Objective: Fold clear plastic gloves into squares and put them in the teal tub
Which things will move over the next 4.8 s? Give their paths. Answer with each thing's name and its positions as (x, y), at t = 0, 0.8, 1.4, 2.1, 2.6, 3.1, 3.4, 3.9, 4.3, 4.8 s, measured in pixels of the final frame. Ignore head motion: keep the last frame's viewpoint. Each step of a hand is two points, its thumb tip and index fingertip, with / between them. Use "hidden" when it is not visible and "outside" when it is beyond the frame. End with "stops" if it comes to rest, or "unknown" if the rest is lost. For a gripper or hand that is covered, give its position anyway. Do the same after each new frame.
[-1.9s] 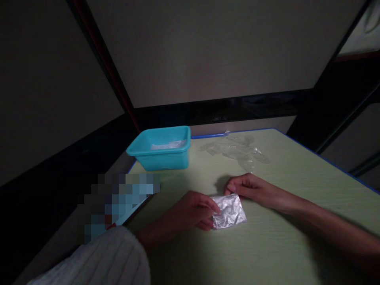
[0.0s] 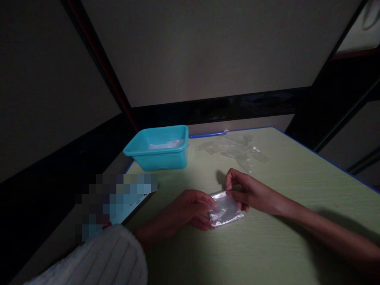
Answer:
left hand: (217, 211)/(216, 207) (214, 206)/(213, 204) (214, 205)/(211, 201) (202, 192)/(203, 192) (232, 262)/(230, 211) (232, 277)/(233, 217) (231, 279)/(234, 218) (231, 274)/(235, 217) (231, 280)/(237, 218) (231, 280)/(235, 217)
right hand: (225, 194)/(230, 188) (233, 197)/(230, 203) (230, 214)/(229, 208) (231, 219)/(226, 205) (231, 219)/(227, 206) (235, 217)/(228, 202) (237, 214)/(233, 205) (222, 211)/(228, 216) (225, 212)/(228, 216) (232, 208)/(243, 210)

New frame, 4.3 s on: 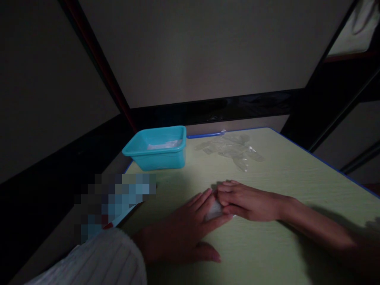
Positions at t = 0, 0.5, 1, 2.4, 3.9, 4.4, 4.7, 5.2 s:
folded clear plastic glove: (215, 207) (220, 205) (222, 205) (223, 208) (219, 214) (218, 212) (217, 202) (217, 201)
left hand: (226, 274)/(233, 215) (227, 273)/(231, 214) (226, 265)/(221, 202) (215, 202)/(224, 202) (210, 199)/(212, 180) (209, 193)/(206, 172) (206, 187)/(202, 170) (208, 195)/(202, 170)
right hand: (222, 210)/(225, 213) (229, 205)/(239, 207) (233, 214)/(236, 218) (229, 183)/(230, 177) (222, 215)/(216, 206) (223, 210)/(215, 201) (223, 204)/(215, 194) (223, 208)/(214, 191)

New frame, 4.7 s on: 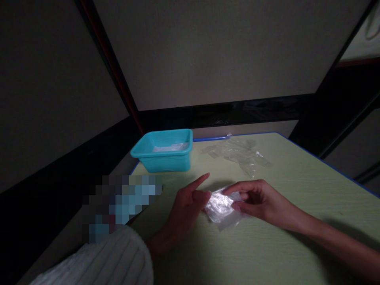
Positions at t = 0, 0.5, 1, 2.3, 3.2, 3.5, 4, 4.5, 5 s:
folded clear plastic glove: (224, 208) (224, 207) (223, 200) (222, 194) (221, 201) (221, 200) (220, 200) (219, 201) (220, 197)
left hand: (213, 192)/(208, 174) (214, 201)/(207, 174) (216, 201)/(208, 175) (210, 194)/(199, 172) (218, 207)/(221, 192) (218, 207)/(220, 188) (219, 208)/(217, 183) (217, 207)/(219, 187) (215, 204)/(215, 182)
right hand: (230, 210)/(221, 199) (230, 214)/(220, 196) (230, 207)/(219, 188) (227, 202)/(218, 183) (227, 208)/(215, 188) (228, 209)/(215, 186) (228, 207)/(215, 185) (227, 208)/(212, 186) (230, 198)/(216, 184)

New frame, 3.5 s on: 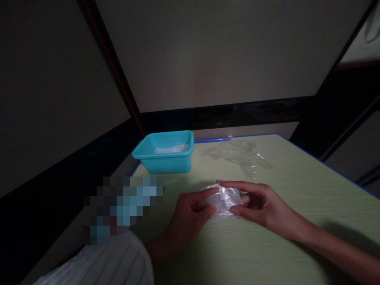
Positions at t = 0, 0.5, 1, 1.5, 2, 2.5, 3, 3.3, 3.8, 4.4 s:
folded clear plastic glove: (222, 202) (221, 202) (220, 203) (222, 199) (219, 194) (193, 169) (149, 140) (151, 140) (150, 140) (177, 155)
teal plastic tub: (166, 152) (166, 152) (166, 152) (166, 152) (166, 152) (166, 152) (166, 152) (166, 153) (175, 158) (188, 163)
left hand: (219, 209)/(221, 190) (220, 210)/(218, 185) (218, 209)/(220, 189) (216, 207)/(216, 183) (218, 196)/(218, 188) (192, 171)/(189, 171) (145, 144)/(140, 147) (146, 143)/(141, 146) (146, 144)/(141, 146) (173, 159)/(172, 158)
right hand: (229, 211)/(216, 188) (230, 209)/(216, 187) (229, 210)/(213, 188) (231, 200)/(217, 186) (229, 197)/(217, 182) (214, 174)/(212, 170) (195, 161)/(189, 157) (195, 160)/(189, 155) (206, 160)/(207, 159) (222, 150)/(230, 156)

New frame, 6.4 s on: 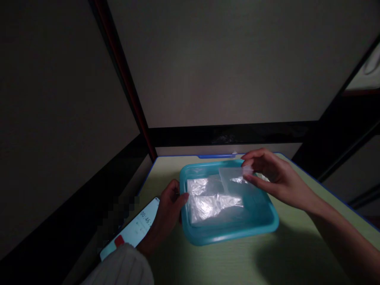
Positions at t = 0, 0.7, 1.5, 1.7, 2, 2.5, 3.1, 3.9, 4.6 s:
folded clear plastic glove: (236, 181) (228, 201) (234, 196) (235, 203) (236, 212) (238, 217) (232, 216) (231, 217) (230, 213)
teal plastic tub: (227, 203) (234, 212) (234, 211) (234, 212) (234, 212) (234, 212) (234, 213) (234, 212) (231, 209)
right hand: (244, 175)/(244, 162) (237, 195)/(228, 188) (243, 194)/(233, 182) (240, 196)/(232, 189) (246, 210)/(226, 200) (238, 201)/(232, 207) (246, 218)/(226, 219) (238, 214)/(219, 213) (243, 201)/(228, 198)

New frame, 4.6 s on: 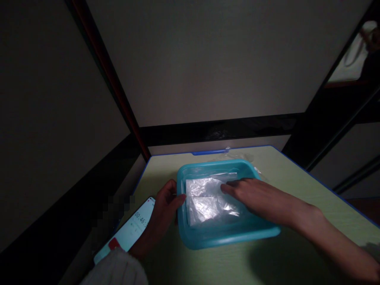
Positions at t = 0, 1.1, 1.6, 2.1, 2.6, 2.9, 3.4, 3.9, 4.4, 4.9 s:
folded clear plastic glove: (226, 207) (178, 165) stops
teal plastic tub: (226, 203) (175, 169) stops
unfolded clear plastic glove: (243, 158) (243, 158) (243, 158) (243, 158) (252, 197) (276, 236) (254, 225) (242, 217) (250, 239) (267, 268)
left hand: (187, 194)/(179, 197) (161, 175)/(154, 182) (159, 174)/(153, 184) (185, 198)/(173, 198) (219, 228)/(218, 227) (215, 227)/(218, 225) (230, 247)/(242, 231) (213, 219)/(216, 207) (207, 212)/(206, 199) (219, 230)/(225, 219)
right hand: (237, 194)/(223, 193) (237, 173)/(231, 177) (239, 186)/(237, 191) (246, 197)/(242, 187) (234, 230)/(225, 206) (242, 259)/(224, 235) (254, 196)/(242, 185) (253, 205)/(243, 203) (258, 251)/(257, 265) (255, 240)/(236, 242)

